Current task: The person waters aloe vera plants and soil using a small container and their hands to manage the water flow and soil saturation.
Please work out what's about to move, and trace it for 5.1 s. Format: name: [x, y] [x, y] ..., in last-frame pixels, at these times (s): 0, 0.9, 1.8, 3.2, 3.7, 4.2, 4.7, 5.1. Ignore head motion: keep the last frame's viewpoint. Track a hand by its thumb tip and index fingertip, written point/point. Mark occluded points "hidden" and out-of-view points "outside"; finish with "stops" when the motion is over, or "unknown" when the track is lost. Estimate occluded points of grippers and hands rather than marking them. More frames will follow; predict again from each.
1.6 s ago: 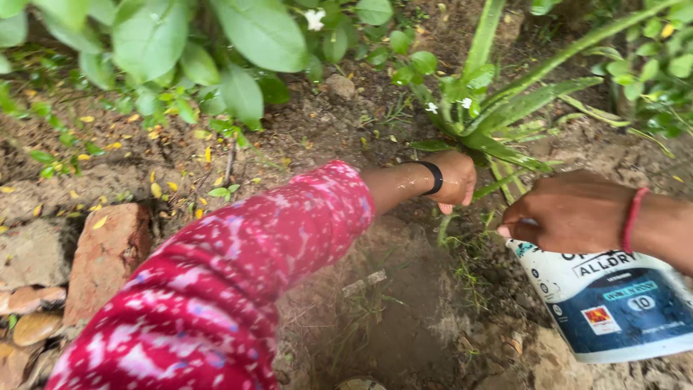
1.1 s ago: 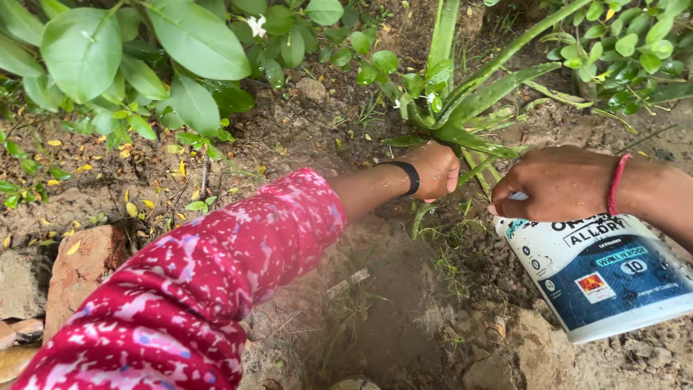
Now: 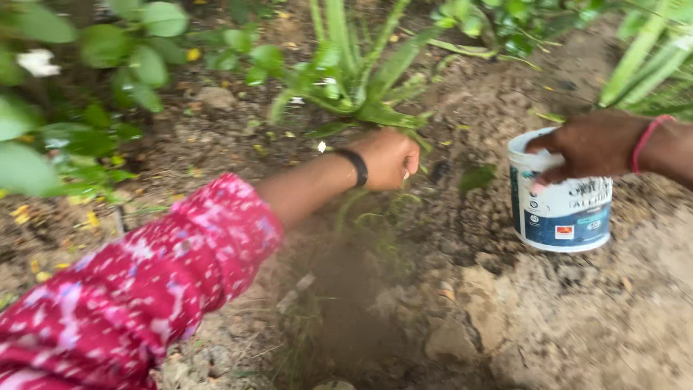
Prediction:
white and blue plastic container: [561, 195] [546, 232] [584, 214] [459, 242] [465, 252] [460, 244] [452, 240] [459, 242]
left hand: [399, 175]/[409, 172] [404, 215]/[409, 200] [462, 255]/[466, 229] [291, 180]/[298, 172] [288, 181]/[289, 171] [283, 184]/[283, 161] [294, 182]/[289, 177] [279, 205]/[297, 192]
right hand: [532, 187]/[526, 156] [531, 283]/[517, 259] [565, 267]/[542, 243] [470, 313]/[459, 290] [475, 316]/[465, 296] [461, 297]/[456, 285] [453, 304]/[448, 285] [461, 301]/[448, 280]

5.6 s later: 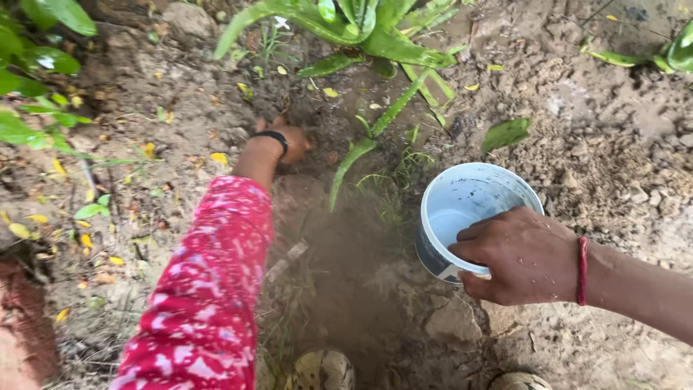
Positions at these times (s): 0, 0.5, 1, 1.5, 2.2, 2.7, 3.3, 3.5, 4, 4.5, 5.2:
white and blue plastic container: [474, 217] [468, 211] [466, 213] [467, 223] [479, 218] [499, 155] [607, 169] [602, 186] [598, 194] [596, 188] [588, 185]
left hand: [293, 151]/[308, 143] [331, 167]/[331, 157] [327, 153]/[337, 142] [330, 139]/[340, 127] [324, 102]/[320, 96] [332, 105]/[330, 101] [339, 121]/[349, 112] [333, 117]/[340, 112] [318, 123]/[331, 109] [296, 121]/[301, 114] [310, 58]/[329, 54]
right hand: [470, 281]/[456, 256] [464, 274]/[450, 248] [459, 276]/[451, 254] [461, 287]/[461, 267] [469, 286]/[469, 265] [478, 214]/[468, 197] [576, 212]/[566, 188] [572, 225]/[574, 201] [571, 233]/[577, 218] [566, 233]/[572, 213] [561, 222]/[581, 216]

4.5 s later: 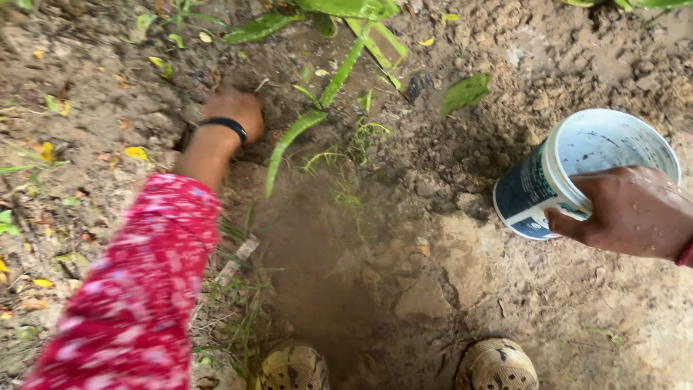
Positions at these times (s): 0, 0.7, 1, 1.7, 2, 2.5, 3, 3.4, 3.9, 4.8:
white and blue plastic container: [583, 170] [575, 168] [587, 158] [563, 192] [566, 189] [561, 185] [567, 195] [560, 192] [563, 192] [562, 185]
broad broken aloe leaf: [382, 43] [382, 43] [382, 43] [382, 43] [382, 43] [382, 43] [382, 43] [378, 31] [462, 2] [508, 56]
left hand: [251, 114]/[256, 106] [253, 39]/[277, 33] [432, 121]/[438, 125] [412, 162]/[404, 155] [389, 145]/[385, 122] [391, 137]/[387, 122] [393, 105]/[390, 97] [401, 65]/[380, 73] [457, 60]/[454, 55] [397, 120]/[405, 115]
right hand: [554, 222]/[558, 198] [549, 209]/[567, 201] [555, 207]/[551, 181] [528, 244]/[527, 225] [527, 239]/[526, 221] [525, 234]/[531, 221] [532, 242]/[522, 224] [529, 241]/[517, 226] [532, 236]/[519, 223] [529, 233]/[529, 222]

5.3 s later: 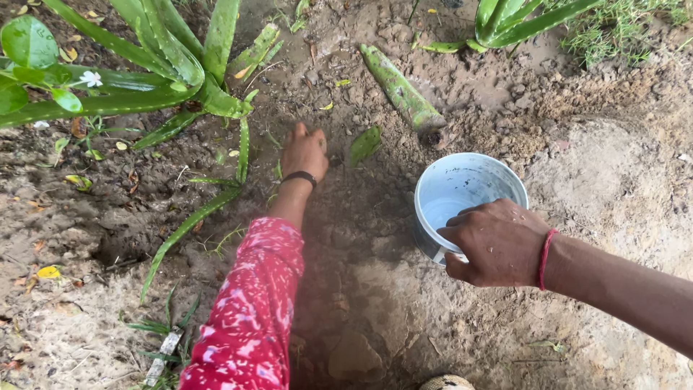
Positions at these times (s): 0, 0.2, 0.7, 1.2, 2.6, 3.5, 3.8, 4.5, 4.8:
white and blue plastic container: [468, 202] [470, 204] [473, 204] [472, 205] [477, 217] [481, 193] [486, 197] [607, 87] [477, 201]
broad broken aloe leaf: [401, 89] [401, 89] [401, 89] [401, 89] [406, 86] [430, 136] [433, 136] [608, 217] [608, 217]
left hand: [320, 158]/[324, 152] [319, 170]/[334, 159] [326, 156]/[329, 150] [333, 163]/[337, 160] [424, 142]/[442, 116] [367, 161]/[386, 156] [393, 161]/[384, 155] [462, 176]/[473, 155] [359, 198]/[357, 189]
right hand: [452, 255]/[453, 246] [454, 255]/[454, 244] [457, 255]/[456, 245] [456, 255]/[450, 243] [464, 272]/[463, 264] [466, 250]/[467, 234] [468, 252]/[472, 234] [544, 156]/[585, 150] [463, 246]/[461, 225]

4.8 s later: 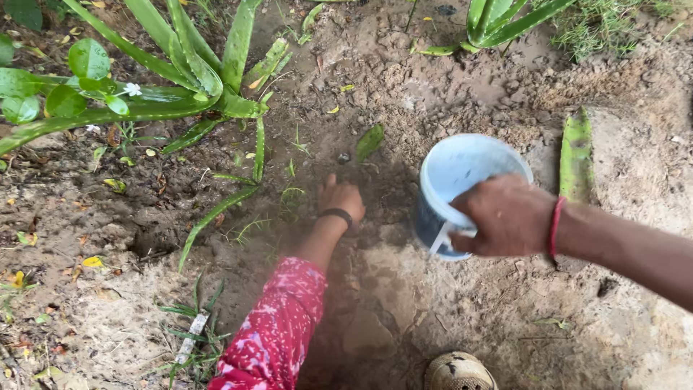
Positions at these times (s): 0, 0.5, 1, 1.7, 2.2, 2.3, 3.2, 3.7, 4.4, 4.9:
white and blue plastic container: [469, 191] [445, 189] [443, 198] [442, 209] [438, 215] [438, 215] [443, 207] [442, 210] [488, 163] [478, 157]
left hand: [360, 202]/[357, 193] [350, 212]/[349, 201] [334, 203]/[330, 205] [326, 211]/[322, 205] [362, 220]/[372, 203] [373, 212]/[382, 204] [368, 224]/[381, 207] [352, 206]/[354, 194] [396, 185]/[410, 167] [413, 171]/[422, 152]
right hand: [460, 234]/[457, 215] [436, 240]/[432, 225] [437, 252]/[434, 239] [435, 258]/[436, 241] [433, 261]/[433, 245] [433, 262]/[433, 246] [436, 249]/[436, 234] [437, 257]/[436, 237] [459, 208]/[478, 193] [457, 202]/[471, 192]

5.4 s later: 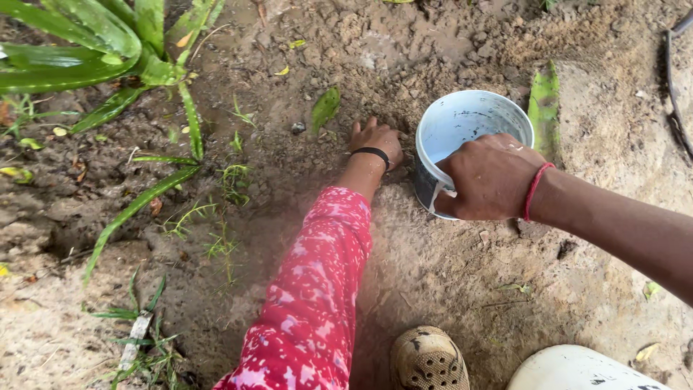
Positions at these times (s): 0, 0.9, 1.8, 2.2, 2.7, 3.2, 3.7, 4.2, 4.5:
white and blue plastic container: [470, 148] [472, 154] [476, 156] [474, 155] [473, 152] [478, 151] [451, 148] [300, 221] [193, 327]
left hand: [392, 153]/[395, 141] [401, 184]/[421, 147] [370, 190]/[373, 180] [365, 202]/[361, 184] [347, 199]/[344, 201] [356, 217]/[354, 203] [323, 220]/[323, 211] [166, 227]/[169, 225] outside
right hand: [443, 202]/[462, 187] [443, 206]/[462, 181] [448, 202]/[470, 183] [447, 202]/[469, 185] [447, 204]/[473, 188] [453, 201]/[474, 181] [439, 206]/[425, 176] [309, 297]/[299, 253] outside/[207, 371]

